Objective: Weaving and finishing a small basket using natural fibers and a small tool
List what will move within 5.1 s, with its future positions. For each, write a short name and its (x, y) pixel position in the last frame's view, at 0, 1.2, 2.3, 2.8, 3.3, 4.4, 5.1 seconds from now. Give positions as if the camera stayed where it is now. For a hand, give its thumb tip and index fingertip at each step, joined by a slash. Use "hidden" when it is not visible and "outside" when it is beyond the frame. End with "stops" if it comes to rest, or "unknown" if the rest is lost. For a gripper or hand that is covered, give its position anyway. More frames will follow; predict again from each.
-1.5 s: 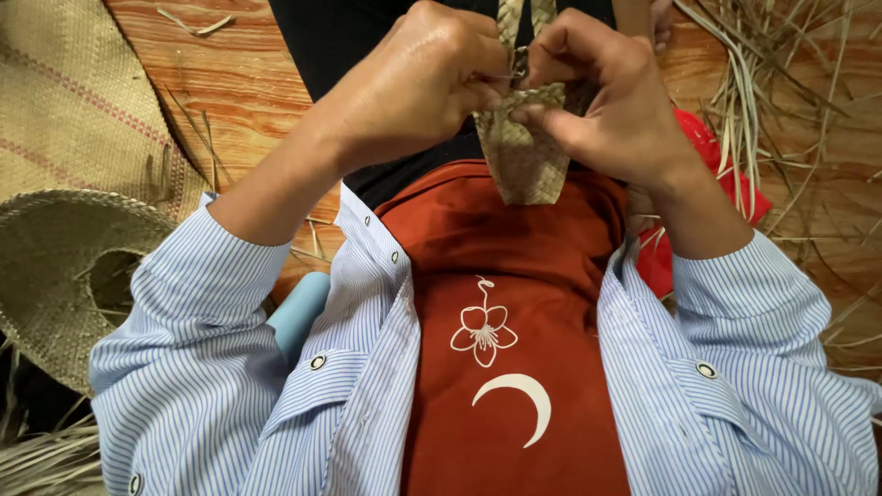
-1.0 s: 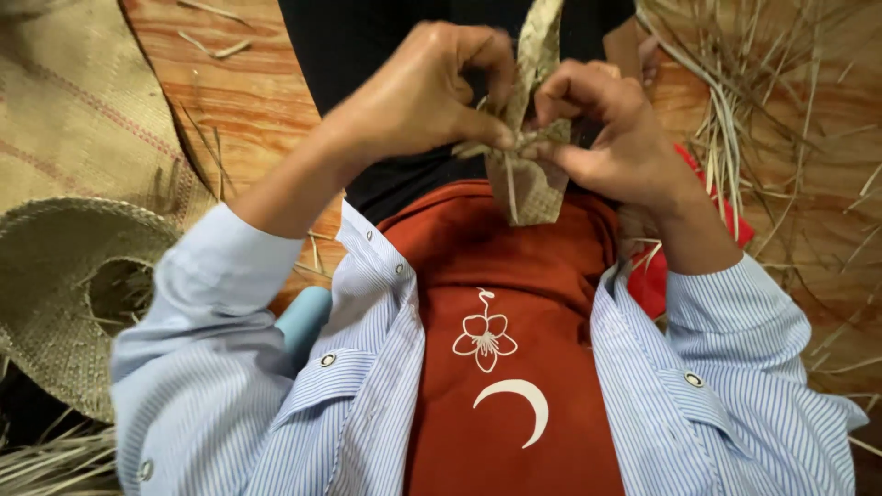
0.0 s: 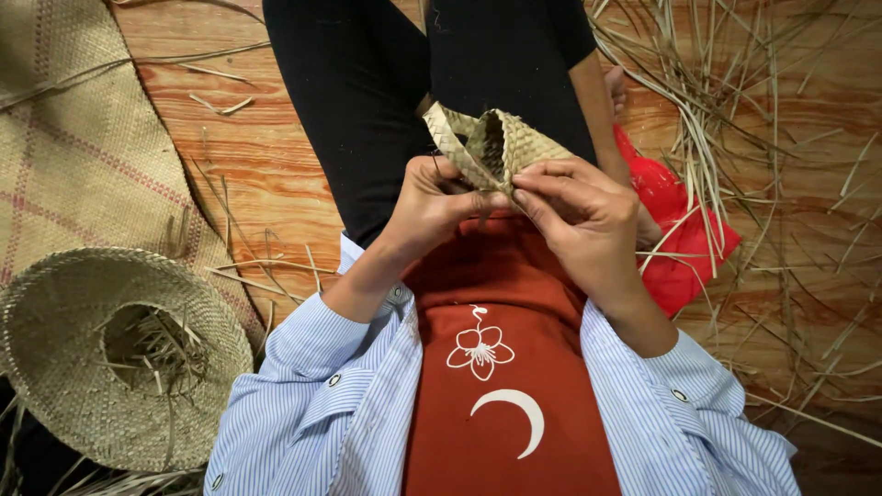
small woven basket with handle: (521, 154) (542, 146) (540, 149) (534, 148) (540, 150) (539, 146) (548, 149)
left hand: (515, 200)/(501, 185) (545, 193)/(534, 179) (530, 192)/(526, 180) (522, 171)/(518, 175) (534, 184)/(524, 185) (526, 168)/(523, 179) (521, 165)/(525, 157)
right hand: (516, 189)/(519, 178) (543, 187)/(545, 178) (545, 192)/(557, 192) (535, 193)/(544, 182) (544, 180)/(548, 176) (541, 176)/(547, 174) (572, 147)/(572, 144)

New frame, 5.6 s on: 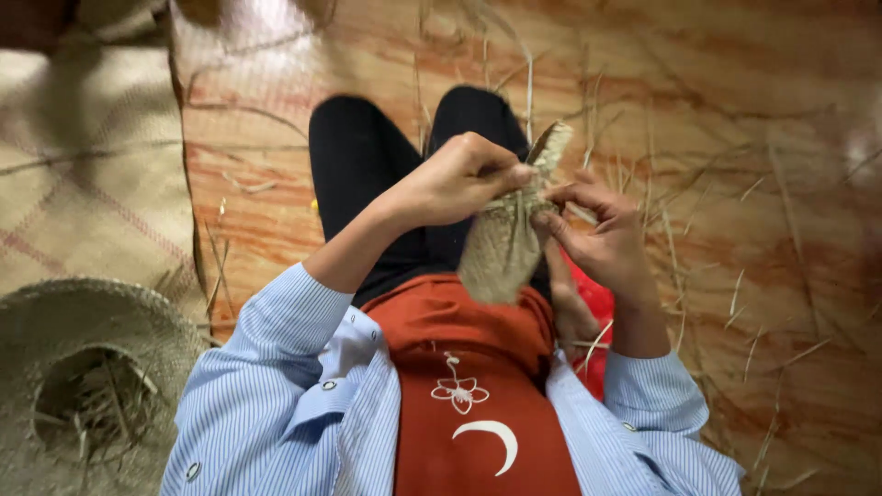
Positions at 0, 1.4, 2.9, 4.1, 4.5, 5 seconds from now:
small woven basket with handle: (504, 238) (517, 235) (529, 282) (520, 195) (526, 204) (525, 204)
left hand: (522, 177)/(514, 195) (564, 157)/(538, 128) (571, 198)/(572, 189) (506, 209)/(509, 215) (517, 217)/(523, 214) (512, 218)/(518, 219)
right hand: (535, 215)/(542, 200) (579, 171)/(572, 165) (537, 216)/(541, 226) (544, 182)/(543, 191) (544, 188)/(545, 203) (539, 186)/(539, 199)

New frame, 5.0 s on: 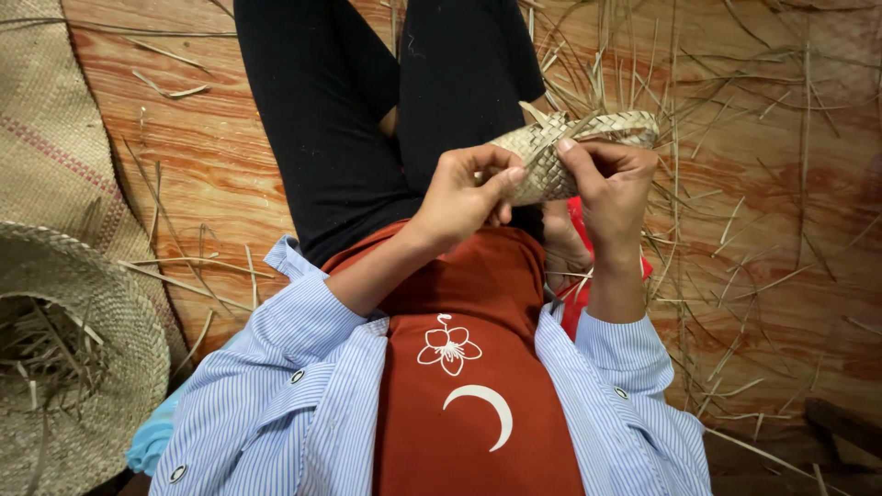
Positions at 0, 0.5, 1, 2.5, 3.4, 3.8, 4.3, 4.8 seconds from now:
small woven basket with handle: (537, 157) (536, 167) (545, 166) (518, 181) (517, 188) (509, 191) stops
thin pink-handled weaving tool: hidden (423, 181) (419, 153) (409, 158) hidden hidden hidden hidden
left hand: (518, 172)/(525, 173) (531, 162)/(537, 152) (521, 155)/(529, 156) (502, 164)/(505, 163) (489, 186)/(510, 160) (496, 170)/(505, 160) (503, 182)/(505, 152) (483, 186)/(487, 164)
right hand: (559, 137)/(557, 154) (542, 146)/(541, 160) (535, 144)/(533, 163) (524, 157)/(517, 171) (525, 160)/(518, 172) (518, 163)/(511, 177) (517, 164)/(510, 182) (528, 163)/(522, 181)

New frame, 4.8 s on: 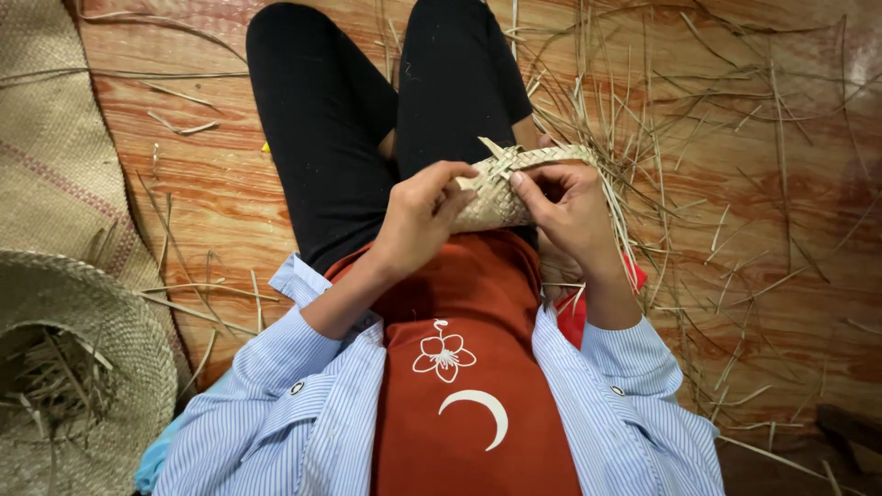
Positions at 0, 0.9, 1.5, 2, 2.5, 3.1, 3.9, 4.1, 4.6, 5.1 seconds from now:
small woven basket with handle: (493, 193) (504, 209) (496, 218) (499, 219) (520, 146) (497, 170) (492, 168) (493, 165) (491, 160) (475, 159)
left hand: (473, 194)/(476, 174) (488, 190)/(486, 188) (502, 188)/(504, 178) (507, 176)/(507, 169) (517, 195)/(515, 178) (495, 177)/(504, 175) (495, 181)/(498, 186) (499, 180)/(502, 181) (502, 175)/(501, 176) (493, 178)/(489, 175)
right hand: (512, 170)/(509, 186) (533, 165)/(533, 180) (511, 180)/(511, 185) (514, 173)/(514, 183) (564, 155)/(567, 165) (525, 163)/(529, 169) (524, 170)/(530, 182) (524, 180)/(528, 178) (520, 186)/(518, 166) (513, 177)/(519, 171)

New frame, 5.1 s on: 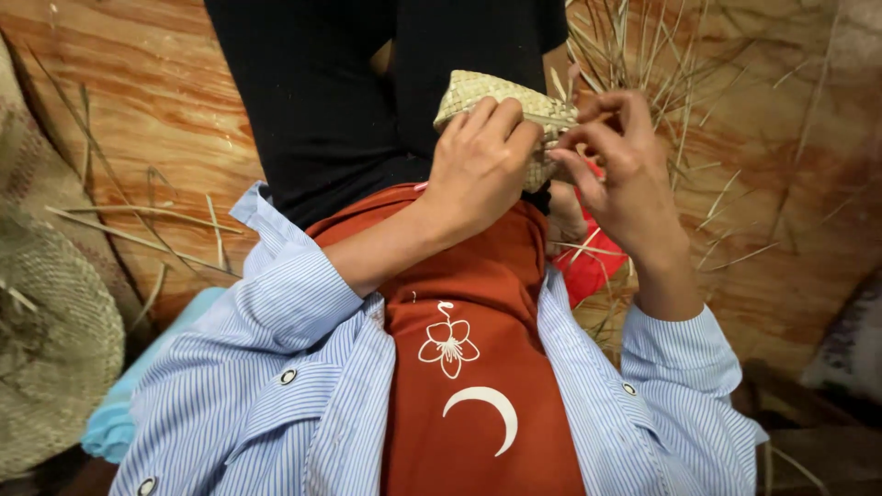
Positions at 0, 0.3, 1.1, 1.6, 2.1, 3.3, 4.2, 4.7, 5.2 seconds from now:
small woven basket with handle: (510, 117) (502, 113) (486, 115) (486, 121) (508, 138) (509, 140) (514, 140) (513, 141) (521, 140)
thin pink-handled weaving tool: (422, 186) (422, 186) (422, 186) (404, 157) (385, 126) (387, 132) (376, 153) (376, 153) (386, 138)
left hand: (529, 145)/(524, 140) (523, 134)/(524, 137) (513, 137)/(512, 143) (495, 111)/(493, 122) (503, 118)/(475, 100) (501, 124)/(481, 106) (508, 164)/(488, 108) (508, 162)/(491, 106) (515, 166)/(513, 105)
right hand: (556, 150)/(564, 144) (561, 141)/(561, 138) (554, 138)/(562, 138) (545, 133)/(556, 130) (541, 135)/(546, 127) (547, 149)/(547, 139) (571, 130)/(562, 172) (553, 103)/(556, 160) (551, 112)/(557, 152)

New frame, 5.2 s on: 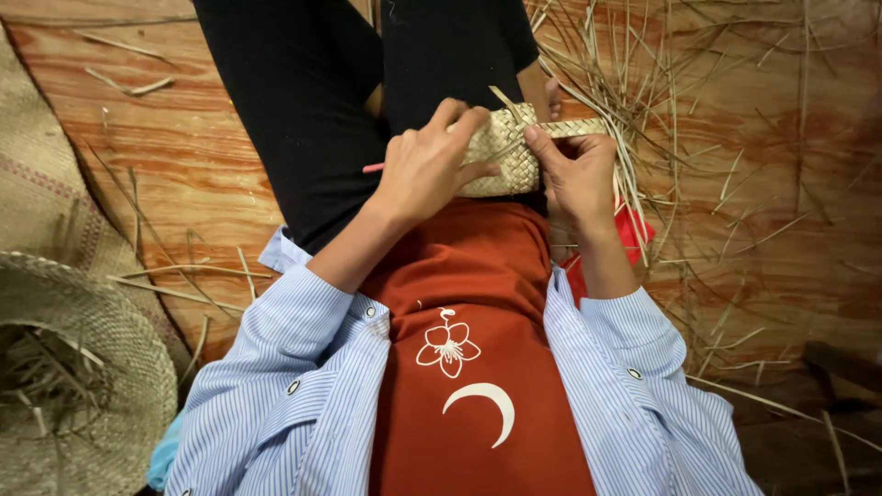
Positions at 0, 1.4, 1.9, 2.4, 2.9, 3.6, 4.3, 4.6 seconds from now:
small woven basket with handle: (499, 149) (513, 161) (513, 151) (514, 154) (513, 182) (504, 198) stops
thin pink-handled weaving tool: (379, 167) (441, 126) (443, 142) (428, 158) hidden hidden hidden hidden
left hand: (498, 172)/(487, 119) (524, 163)/(523, 163) (518, 180)/(516, 182) (518, 176)/(512, 165) (534, 128)/(517, 120) (515, 140)/(506, 152) (504, 148)/(508, 136) (506, 165)/(511, 152)
right hand: (521, 119)/(533, 154) (523, 135)/(528, 141) (530, 162)/(535, 141) (531, 155)/(533, 147) (536, 154)/(543, 154) (539, 138)/(524, 158) (535, 204)/(520, 198) (544, 172)/(548, 174)

